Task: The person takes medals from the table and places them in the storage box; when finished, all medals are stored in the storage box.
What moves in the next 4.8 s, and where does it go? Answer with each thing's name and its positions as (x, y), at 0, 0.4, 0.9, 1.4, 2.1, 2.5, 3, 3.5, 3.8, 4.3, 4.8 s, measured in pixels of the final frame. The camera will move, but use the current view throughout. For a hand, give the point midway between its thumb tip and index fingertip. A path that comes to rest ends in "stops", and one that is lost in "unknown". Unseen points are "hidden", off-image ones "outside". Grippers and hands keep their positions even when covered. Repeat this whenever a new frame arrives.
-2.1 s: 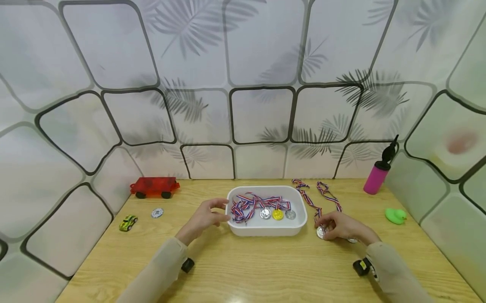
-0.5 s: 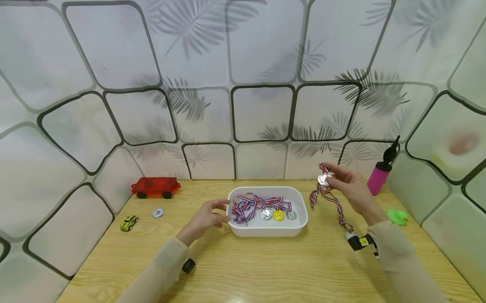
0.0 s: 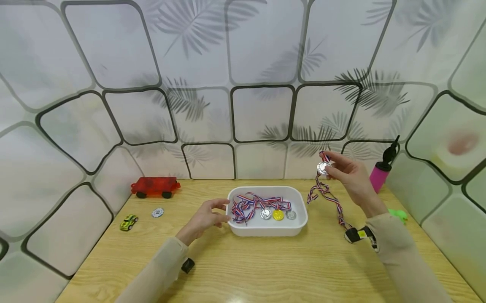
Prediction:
silver medal with striped ribbon: (323, 168) (321, 154) (305, 157) (294, 167) (273, 176) (257, 187) (242, 198) (238, 206) (237, 209) stops
right hand: (324, 160) (322, 146) (305, 150) (292, 160) (271, 170) (253, 180) (239, 193) (236, 203) (236, 207) (238, 212) (239, 212)

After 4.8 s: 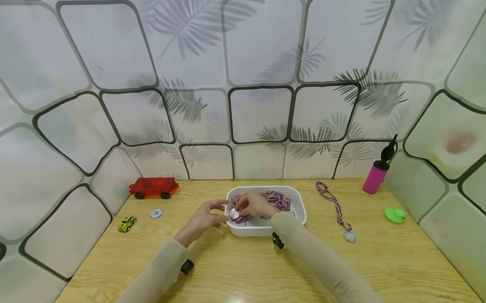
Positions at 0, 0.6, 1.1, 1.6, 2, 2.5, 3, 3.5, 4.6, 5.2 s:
silver medal with striped ribbon: (350, 237) (350, 237) (350, 237) (350, 237) (350, 237) (350, 237) (351, 236) (351, 235) (348, 231) (339, 215)
right hand: (237, 213) (242, 209) (266, 203) (297, 204) (320, 209) (343, 226) (346, 233) (346, 235) (341, 233) (335, 210)

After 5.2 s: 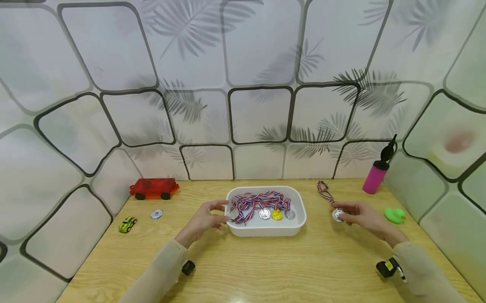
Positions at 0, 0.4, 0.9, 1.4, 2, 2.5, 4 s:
silver medal with striped ribbon: (339, 215) (341, 193) (337, 177) (332, 162) (318, 153) (295, 166) (254, 187)
right hand: (335, 210) (336, 188) (334, 171) (328, 155) (315, 147) (291, 159) (251, 184)

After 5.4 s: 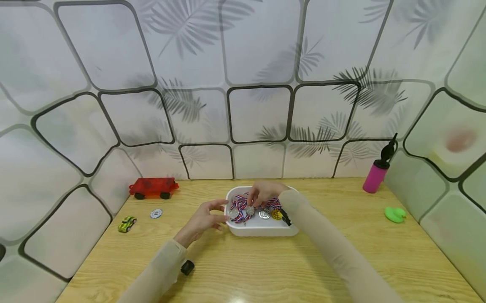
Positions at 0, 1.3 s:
right hand: (252, 207) (270, 189)

